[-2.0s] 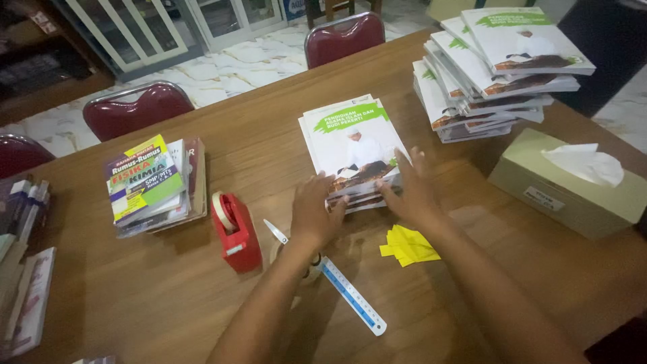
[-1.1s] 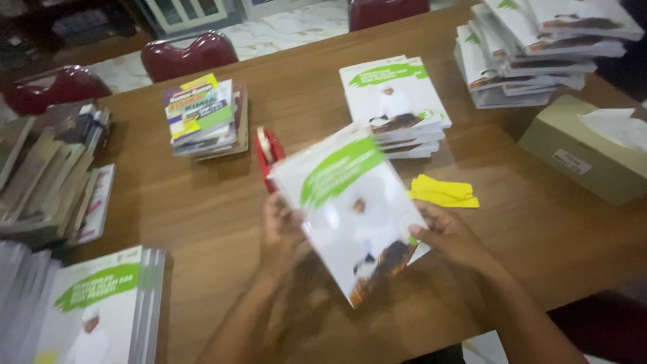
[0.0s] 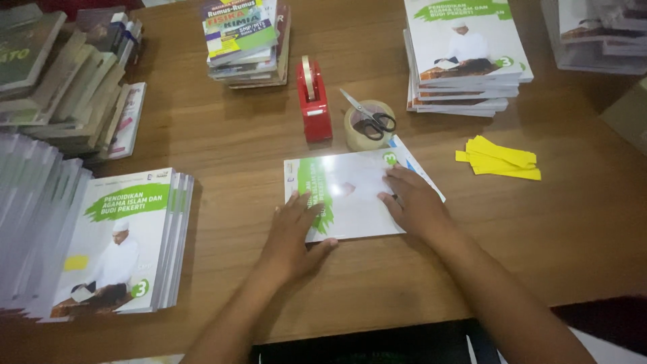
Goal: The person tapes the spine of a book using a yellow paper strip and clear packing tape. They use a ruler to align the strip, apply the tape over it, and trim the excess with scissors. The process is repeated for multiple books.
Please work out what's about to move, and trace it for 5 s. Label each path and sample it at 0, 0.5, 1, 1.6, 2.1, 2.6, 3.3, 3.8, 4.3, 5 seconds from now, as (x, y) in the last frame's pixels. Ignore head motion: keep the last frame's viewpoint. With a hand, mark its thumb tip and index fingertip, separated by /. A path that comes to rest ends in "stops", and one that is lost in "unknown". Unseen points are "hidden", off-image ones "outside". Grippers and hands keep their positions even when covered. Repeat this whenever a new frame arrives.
white and green textbook: (346, 195) (345, 203) (325, 193) stops
yellow paper strip: hidden hidden hidden (514, 143) (514, 138) (408, 230) (369, 227) (368, 229) (362, 225) (368, 231)
left hand: (334, 243)/(320, 205) (348, 245)/(330, 207) (469, 187)/(471, 166) (492, 146)/(498, 142) (496, 145)/(500, 142) (394, 234)/(395, 208) (350, 232)/(352, 210) (368, 232)/(364, 210) (358, 223)/(350, 192) (358, 226)/(354, 206)
right hand: (382, 196)/(386, 178) (404, 191)/(407, 173) (520, 160)/(527, 152) (526, 157)/(532, 147) (531, 151)/(534, 146) (414, 213)/(414, 203) (362, 203)/(358, 195) (382, 202)/(383, 181) (364, 239)/(357, 210) (368, 210)/(366, 207)

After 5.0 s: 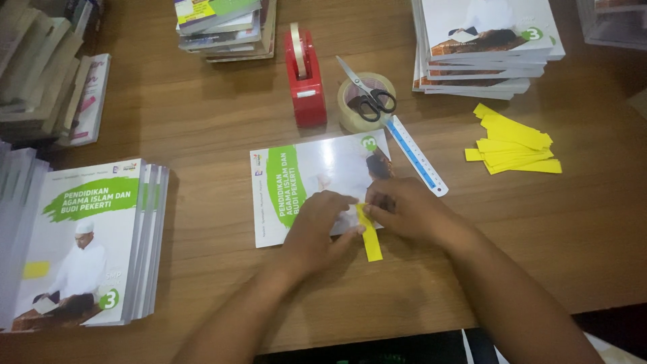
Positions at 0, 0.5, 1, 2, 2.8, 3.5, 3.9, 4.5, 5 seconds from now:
yellow paper strip: (369, 233) (372, 234) (368, 233) (345, 212) (335, 213) stops
blue and white ruler: (417, 156) (417, 156) (410, 146) (404, 157) (376, 197) (372, 194) (369, 195) stops
left hand: (358, 228)/(354, 206) (370, 240)/(363, 222) (364, 235)/(362, 217) (341, 216)/(341, 198) (333, 214)/(329, 197) (332, 213)/(327, 186) stops
right hand: (369, 208)/(366, 204) (370, 209)/(367, 200) (414, 165)/(427, 152) (438, 163)/(424, 151) (386, 205)/(383, 186) (379, 206)/(376, 186) stops

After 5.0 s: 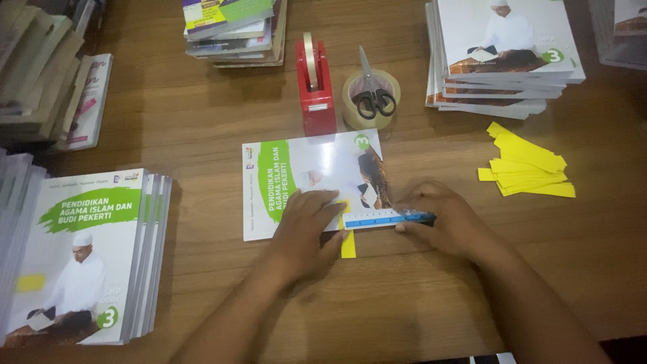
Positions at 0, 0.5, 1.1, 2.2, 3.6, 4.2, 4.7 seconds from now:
blue and white ruler: (389, 217) (390, 217) (389, 216) (388, 204) stops
right hand: (396, 223)/(389, 204) (399, 227)/(393, 206) (399, 226)/(393, 207) (322, 98)/(323, 104) (321, 115)/(338, 96) (325, 120)/(348, 104) (328, 152)/(331, 144)

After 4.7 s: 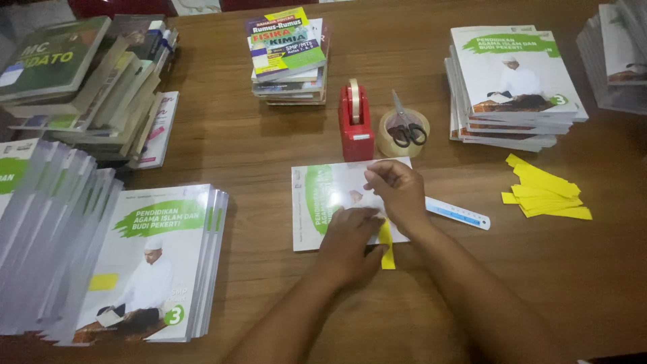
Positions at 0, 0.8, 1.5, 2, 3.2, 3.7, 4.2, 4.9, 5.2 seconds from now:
yellow paper strip: (386, 244) (386, 242) (384, 244) (384, 244) (390, 242) (388, 243) (386, 244) (391, 256) (391, 256)
black-handled scissors: (403, 122) (403, 122) (403, 122) (403, 122) (414, 119) (437, 157) (439, 157) stops
clear packing tape roll: (402, 133) (402, 133) (402, 133) (402, 133) (402, 133) (402, 133) (398, 127) (376, 200) (372, 200)
left hand: (383, 249)/(383, 220) (381, 248)/(381, 222) (381, 247)/(379, 222) (379, 248)/(380, 222) (385, 248)/(381, 217) (386, 247)/(382, 214) (381, 243)/(376, 211) (374, 233)/(338, 188) (360, 223)/(325, 180)
right hand: (366, 174)/(369, 167) (396, 230)/(386, 224) (386, 237)/(388, 208) (390, 230)/(393, 211) (400, 144)/(420, 121) (429, 169)/(444, 150) (404, 133)/(404, 137) (384, 230)/(379, 200) (381, 230)/(379, 205)

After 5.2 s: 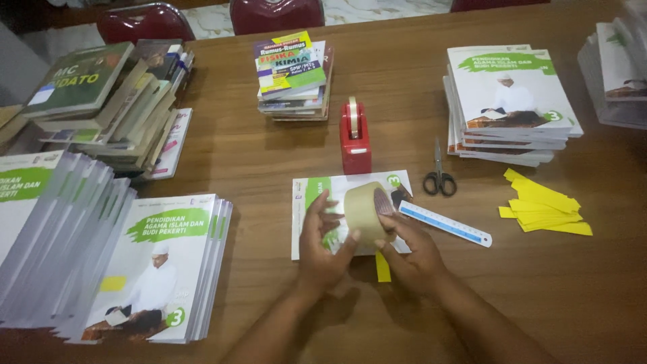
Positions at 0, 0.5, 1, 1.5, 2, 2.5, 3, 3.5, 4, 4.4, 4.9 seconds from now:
clear packing tape roll: (369, 212) (370, 210) (372, 221) (367, 220) (363, 219) (367, 223) (375, 220) stops
left hand: (356, 234)/(324, 193) (358, 228)/(351, 214) (381, 271)/(347, 196) (357, 235)/(335, 203) (370, 256)/(329, 191) (375, 267)/(335, 196) (368, 242)/(347, 202) (372, 237)/(365, 231) (362, 232)/(363, 233) (360, 236)/(359, 235) (355, 235)/(353, 236)
right hand: (378, 241)/(376, 217) (375, 240)/(372, 221) (387, 237)/(386, 210) (384, 244)/(380, 226) (380, 253)/(373, 229) (387, 255)/(378, 234) (373, 245)/(372, 221) (373, 245)/(372, 227) (374, 245)/(373, 227) (373, 249)/(372, 233) (371, 249)/(371, 230)

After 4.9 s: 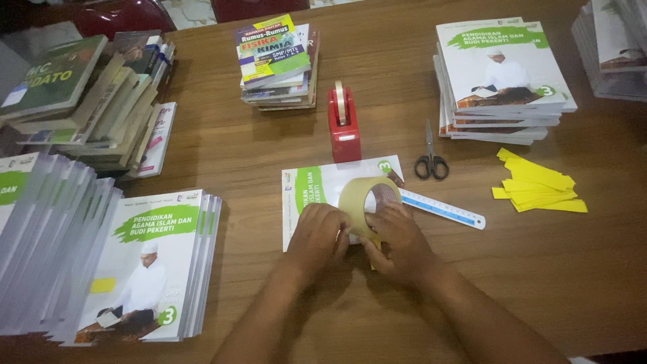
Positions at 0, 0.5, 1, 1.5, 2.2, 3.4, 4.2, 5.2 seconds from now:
clear packing tape roll: (370, 208) (370, 209) (366, 210) (359, 233) (375, 286) (388, 299) (386, 281) (383, 280)
left hand: (346, 225)/(344, 226) (350, 223)/(348, 231) (347, 221)/(345, 226) (328, 208)/(329, 210) (353, 248)/(352, 250) (372, 220)/(371, 225) (368, 213)/(366, 218) (360, 212)/(365, 217)
right hand: (362, 239)/(361, 219) (362, 236)/(363, 216) (361, 239)/(363, 218) (349, 264)/(357, 238) (380, 330)/(392, 306) (388, 330)/(390, 319) (392, 306)/(391, 296) (387, 311)/(388, 298)

